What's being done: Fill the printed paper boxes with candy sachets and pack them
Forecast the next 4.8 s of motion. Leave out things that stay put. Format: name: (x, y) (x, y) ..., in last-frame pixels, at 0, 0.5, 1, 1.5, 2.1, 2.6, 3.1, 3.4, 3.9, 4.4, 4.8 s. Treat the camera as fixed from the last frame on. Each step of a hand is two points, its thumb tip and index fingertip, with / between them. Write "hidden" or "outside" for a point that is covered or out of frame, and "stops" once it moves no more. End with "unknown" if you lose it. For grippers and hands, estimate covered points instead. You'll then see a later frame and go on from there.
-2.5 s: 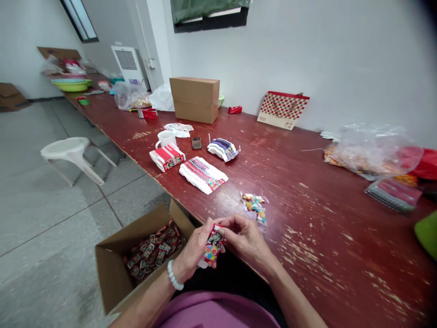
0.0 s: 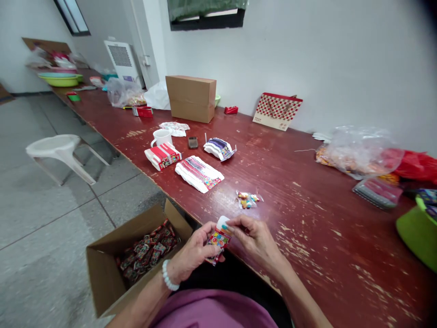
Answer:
colorful printed paper box: (216, 242) (211, 241) (211, 244) (212, 244) (200, 235) (148, 234) hidden hidden hidden hidden hidden
colorful printed paper box: hidden hidden hidden hidden hidden (207, 181) (210, 180) (199, 210) (194, 233) (205, 222) (204, 231)
left hand: (225, 251)/(226, 236) (213, 219)/(220, 224) (212, 216)/(225, 222) (211, 218)/(225, 221) (202, 214)/(207, 216) (152, 220)/(147, 215) (162, 216)/(160, 210) (184, 209)/(192, 205) (204, 239)/(209, 240) (209, 226)/(206, 215) (206, 228)/(206, 212)
right hand: (230, 227)/(226, 227) (226, 232)/(221, 230) (222, 231)/(218, 230) (217, 227)/(220, 231) (201, 251)/(201, 215) (198, 198)/(205, 179) (214, 177)/(222, 175) (209, 191)/(210, 192) (202, 223)/(203, 206) (210, 214)/(210, 213) (211, 216)/(211, 215)

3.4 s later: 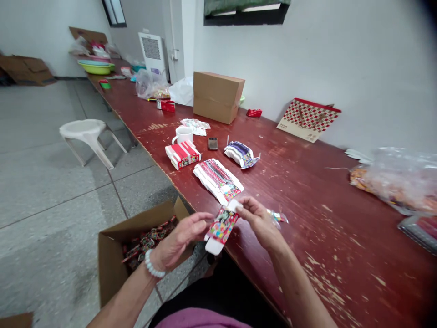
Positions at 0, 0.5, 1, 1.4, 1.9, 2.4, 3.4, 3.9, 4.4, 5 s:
colorful printed paper box: (223, 226) (220, 258) (228, 242) (227, 252) (221, 260) (218, 260) (225, 256) (218, 241) (223, 236) (231, 251)
clear candy sachet: (265, 211) (265, 211) (265, 211) (265, 211) (265, 211) (265, 211) (265, 211) (267, 209) (248, 236) hidden
left hand: (208, 223)/(215, 217) (232, 269)/(235, 268) (234, 248)/(229, 232) (231, 250)/(229, 228) (224, 237)/(222, 226) (218, 229)/(231, 229) (234, 242)/(235, 230) (224, 229)/(218, 217) (220, 233)/(209, 229) (238, 260)/(239, 240)
right hand: (236, 206)/(236, 206) (231, 247)/(229, 224) (236, 234)/(234, 231) (237, 236)/(234, 232) (232, 237)/(234, 240) (223, 237)/(227, 239) (243, 223)/(238, 220) (264, 207)/(268, 212) (251, 234)/(249, 239) (249, 237)/(245, 229)

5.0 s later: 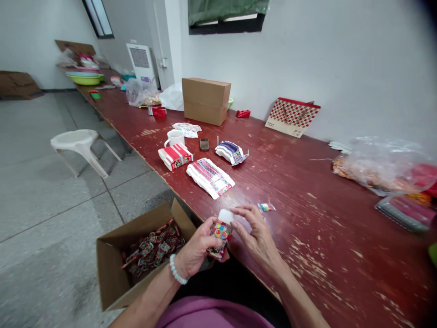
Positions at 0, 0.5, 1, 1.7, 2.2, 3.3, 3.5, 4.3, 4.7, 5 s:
colorful printed paper box: (220, 236) (213, 245) (212, 246) (212, 246) (200, 240) hidden hidden hidden hidden hidden
colorful printed paper box: hidden hidden hidden hidden hidden (210, 226) (210, 259) (231, 246) (229, 255) (227, 261)
left hand: (226, 243)/(227, 227) (216, 222)/(223, 230) (217, 219)/(226, 225) (217, 220)/(225, 223) (204, 221)/(209, 220) (200, 221)/(210, 219) (215, 258)/(230, 269) (231, 248)/(226, 232) (231, 249)/(228, 235) (231, 245)/(230, 239)
right hand: (234, 221)/(231, 215) (223, 230)/(222, 231) (221, 232)/(221, 235) (213, 252)/(214, 231) (199, 258)/(199, 220) (223, 206)/(227, 206) (220, 228)/(224, 230) (237, 238)/(236, 228) (235, 239)/(235, 236) (235, 241)/(237, 227)

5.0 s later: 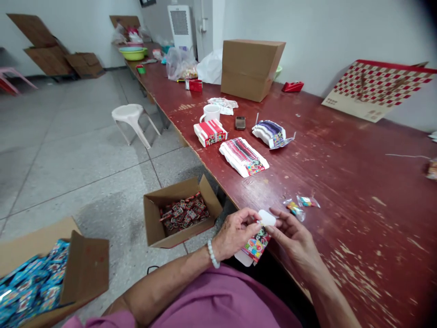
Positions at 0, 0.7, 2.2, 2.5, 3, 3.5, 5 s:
colorful printed paper box: (256, 241) (252, 239) (248, 241) (248, 243) (249, 238) (260, 220) (263, 240)
clear candy sachet: (295, 210) (295, 210) (295, 210) (295, 210) (295, 210) (295, 210) (270, 223)
left hand: (263, 228)/(261, 222) (258, 212)/(270, 226) (256, 214)/(266, 240) (259, 219)/(267, 234) (261, 217)/(265, 220) (265, 231)/(272, 216) (275, 249)/(274, 234)
right hand: (268, 226)/(271, 213) (265, 231)/(263, 230) (261, 224)/(263, 229) (260, 225)/(263, 234) (259, 226)/(257, 217) (265, 223)/(263, 217) (280, 227)/(279, 216)

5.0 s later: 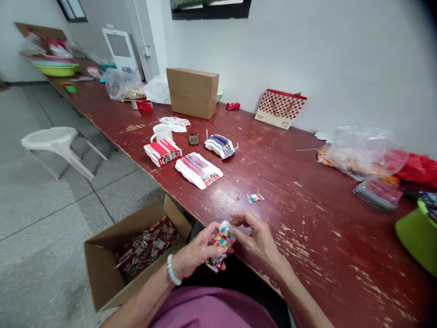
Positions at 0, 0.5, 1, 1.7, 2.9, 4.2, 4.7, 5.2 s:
colorful printed paper box: (220, 248) (211, 244) (210, 248) (213, 247) (183, 237) hidden hidden hidden
left hand: (229, 253)/(229, 238) (213, 219)/(219, 226) (217, 223)/(220, 227) (215, 219)/(228, 226) (187, 221)/(190, 215) (204, 239)/(221, 234) (215, 234)/(216, 235) (210, 231)/(200, 203)
right hand: (233, 230)/(231, 220) (227, 236)/(226, 232) (223, 235)/(220, 238) (219, 232)/(221, 235) (193, 237)/(199, 206) (210, 204)/(211, 203) (206, 221)/(203, 228) (215, 219)/(220, 206)

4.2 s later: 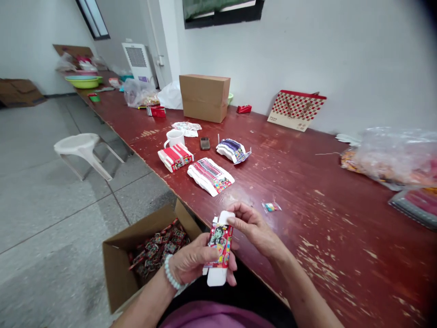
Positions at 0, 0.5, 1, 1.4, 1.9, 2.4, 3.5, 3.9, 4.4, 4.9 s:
colorful printed paper box: (219, 247) (219, 242) (223, 240) (223, 256) (225, 261) (226, 259) (228, 247) (224, 232) (227, 235) (233, 252)
clear candy sachet: (271, 207) (271, 207) (271, 207) (271, 207) (271, 207) (271, 207) (271, 207) (268, 208) (245, 226) hidden
left hand: (222, 255)/(239, 248) (232, 249)/(232, 249) (227, 244)/(215, 213) (227, 243)/(229, 237) (225, 233)/(235, 233) (224, 231)/(239, 233) (237, 243)/(234, 227) (224, 224)/(213, 217) (231, 233)/(225, 219) (243, 257)/(243, 237)
right hand: (228, 217)/(227, 214) (222, 234)/(219, 240) (231, 231)/(236, 216) (233, 233)/(233, 238) (237, 239)/(234, 241) unknown

